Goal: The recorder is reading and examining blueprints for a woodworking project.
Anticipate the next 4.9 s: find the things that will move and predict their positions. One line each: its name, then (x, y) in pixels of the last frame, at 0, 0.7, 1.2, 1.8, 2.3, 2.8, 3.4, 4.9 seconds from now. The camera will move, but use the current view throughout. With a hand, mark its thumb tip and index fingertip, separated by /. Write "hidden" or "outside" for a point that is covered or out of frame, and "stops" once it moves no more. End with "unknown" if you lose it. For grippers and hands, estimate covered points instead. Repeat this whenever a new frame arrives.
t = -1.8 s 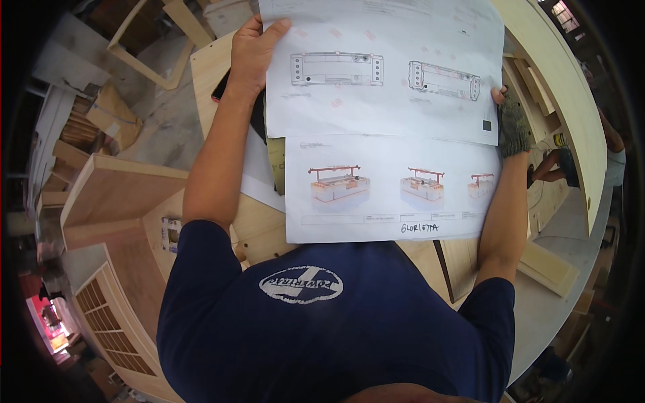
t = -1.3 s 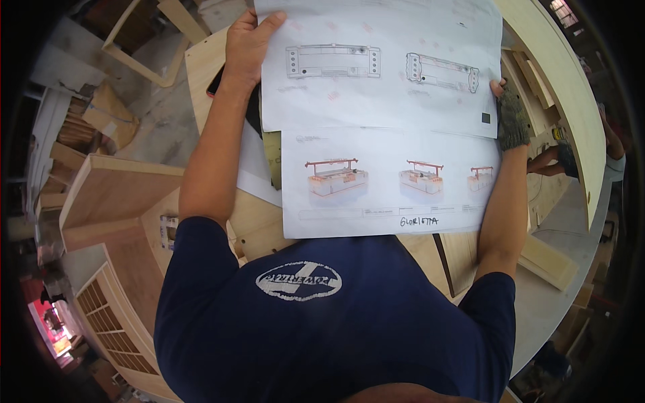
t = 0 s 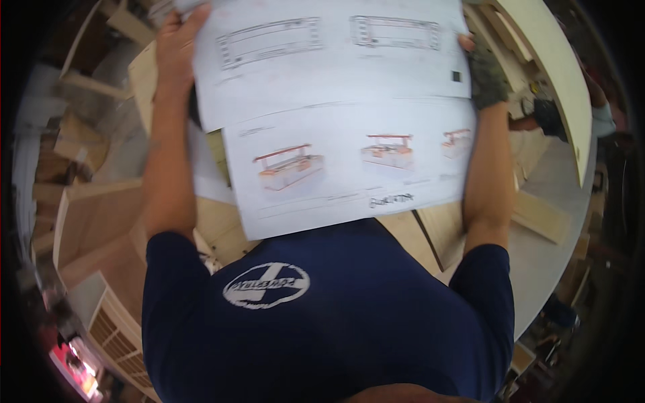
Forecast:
white blueprint sheets: (338, 79) (327, 75) stops
left hand: (203, 8)/outside (193, 12)/(191, 10) (192, 11)/(192, 8) (191, 12)/(191, 9) (191, 13)/(192, 11) (192, 12)/(191, 8) (202, 11)/(200, 4) (194, 10)/(194, 6)
right hand: (461, 35)/(456, 34) (453, 31)/(444, 19) (452, 32)/(448, 26) (454, 31)/(446, 23) (452, 30)/(449, 28) (456, 32)/(451, 29) (453, 30)/(455, 29) (452, 32)/(438, 26)

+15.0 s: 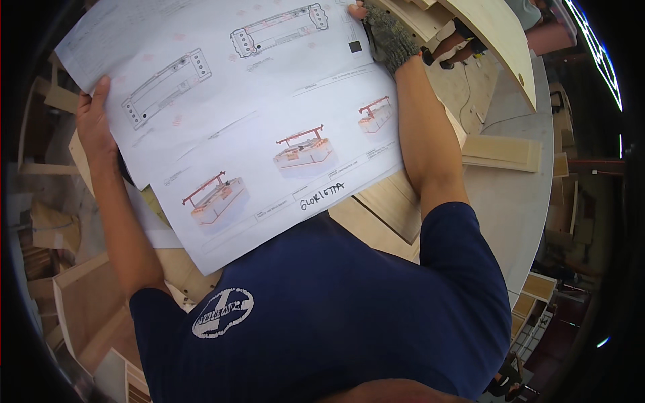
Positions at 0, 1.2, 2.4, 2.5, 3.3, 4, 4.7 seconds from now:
right hand: (354, 6)/outside (350, 6)/outside (350, 8)/(347, 12) (349, 8)/(348, 11) (344, 5)/(348, 4) stops

